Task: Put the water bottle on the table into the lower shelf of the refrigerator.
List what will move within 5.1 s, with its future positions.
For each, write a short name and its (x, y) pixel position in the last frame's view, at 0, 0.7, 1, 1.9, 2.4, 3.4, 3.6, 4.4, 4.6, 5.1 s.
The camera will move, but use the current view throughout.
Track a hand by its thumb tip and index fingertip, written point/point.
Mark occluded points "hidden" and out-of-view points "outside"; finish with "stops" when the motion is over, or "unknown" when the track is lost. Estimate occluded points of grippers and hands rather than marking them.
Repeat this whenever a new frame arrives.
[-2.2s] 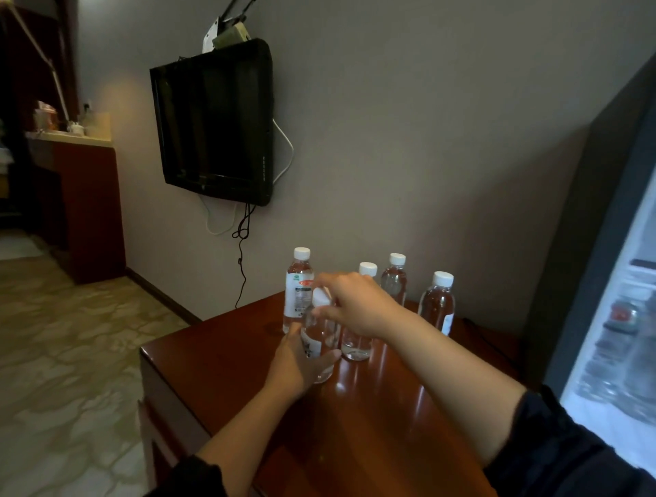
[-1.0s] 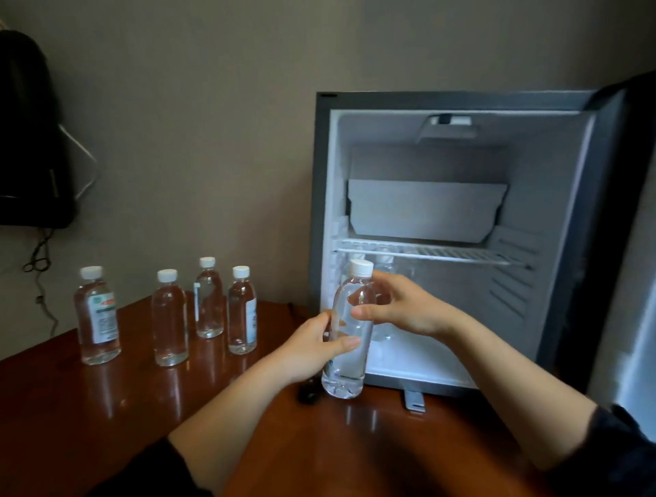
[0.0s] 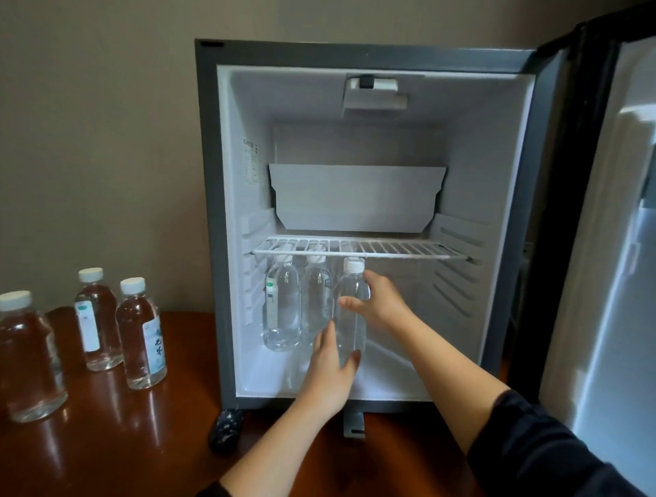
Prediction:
clear water bottle with blue-white label: (140, 334) (140, 334) (140, 334) (140, 334) (140, 334) (116, 361) (103, 370) (282, 356) (337, 341) (391, 321)
left hand: (358, 345)/(331, 310) (361, 341)/(334, 309) (351, 343)/(334, 314) (168, 394)/(175, 379) (108, 351)/(110, 337) (134, 365)/(129, 339) (122, 375)/(123, 341) (315, 366)/(285, 338) (363, 348)/(335, 331) (387, 344)/(371, 307)
right hand: (333, 300)/(351, 276) (334, 288)/(353, 268) (349, 302)/(370, 285) (192, 373)/(196, 362) (111, 316)/(130, 291) (102, 298)/(119, 279) (86, 297)/(104, 274) (253, 342)/(271, 302) (313, 329)/(331, 279) (374, 311)/(391, 288)

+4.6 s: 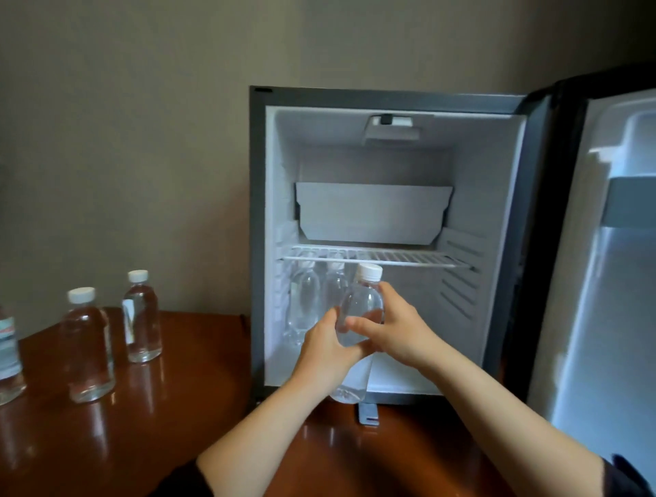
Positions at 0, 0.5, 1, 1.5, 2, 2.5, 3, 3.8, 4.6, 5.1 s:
clear water bottle with blue-white label: (358, 334) (402, 323) (394, 305) (389, 301) (388, 295) stops
clear water bottle with white cap: (88, 345) (88, 345) (88, 345) (88, 345) (88, 345) (88, 345) (88, 345) (89, 344) (88, 384) (168, 414)
left hand: (379, 341)/(356, 326) (398, 342)/(384, 310) (374, 335)/(374, 291) (372, 336)/(372, 282) (369, 329)/(363, 286) (297, 360)/(294, 346) (131, 379)/(136, 361) (82, 364)/(75, 343) (104, 395)/(84, 376) (190, 426)/(169, 406)
right hand: (341, 321)/(352, 282) (387, 313)/(401, 293) (385, 297)/(398, 272) (372, 289)/(390, 270) (389, 301)/(392, 314) (318, 339)/(315, 343) (170, 360)/(171, 360) (66, 305)/(83, 301) (63, 342)/(75, 339) (140, 399)/(160, 362)

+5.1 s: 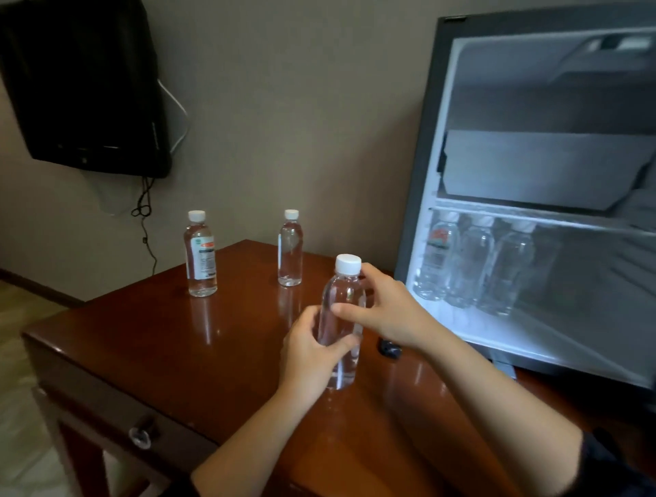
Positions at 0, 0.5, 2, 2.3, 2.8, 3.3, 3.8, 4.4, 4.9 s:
clear water bottle with white cap: (341, 323) (472, 301) (547, 276) stops
water bottle with red, green and white label: (200, 254) (200, 254) (200, 254) (200, 254) (200, 254) (200, 254) (200, 254) (200, 256) (208, 270)
left hand: (360, 335)/(342, 317) (489, 317)/(462, 290) (560, 325)/(531, 289) (537, 318)/(520, 291) (451, 319)/(445, 316) (309, 301)/(305, 295) (208, 281)/(195, 264) (215, 263)/(201, 256) (224, 279)/(203, 268)
right hand: (330, 304)/(339, 280) (463, 276)/(476, 257) (534, 257)/(553, 250) (546, 269)/(559, 285) (463, 310)/(460, 308) (331, 301)/(331, 297) (226, 257)/(232, 240) (187, 222)/(189, 212) (192, 232)/(194, 225)

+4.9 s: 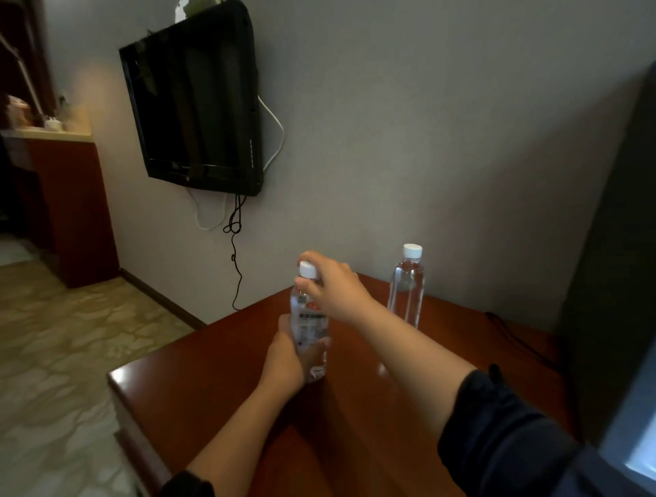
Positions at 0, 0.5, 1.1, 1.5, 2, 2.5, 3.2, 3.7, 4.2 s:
water bottle with red, green and white label: (310, 323) (387, 445) outside outside outside outside outside outside hidden
left hand: (327, 336)/(302, 318) (421, 479)/(385, 419) outside outside outside outside outside outside outside
right hand: (296, 276)/(298, 265) (366, 379)/(368, 342) outside outside outside outside outside outside outside

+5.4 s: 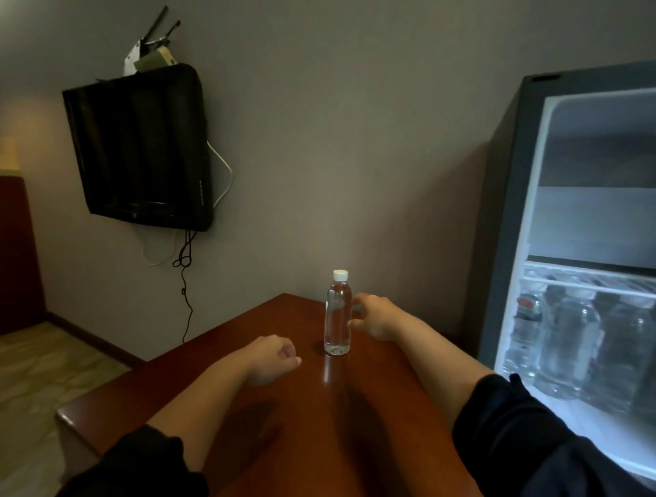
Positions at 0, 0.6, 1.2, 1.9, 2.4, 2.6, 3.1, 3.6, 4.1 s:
clear water bottle with white cap and pale label: (338, 314) (339, 314) (348, 342) (502, 390) (652, 406) outside outside outside outside
left hand: (302, 356)/(300, 350) (330, 329)/(320, 313) (358, 361)/(349, 338) (566, 427)/(505, 383) outside/(643, 382) outside outside outside outside
right hand: (348, 322)/(349, 304) (334, 282)/(339, 270) (345, 290)/(353, 276) (526, 350)/(517, 319) (653, 377)/(652, 347) outside outside outside outside

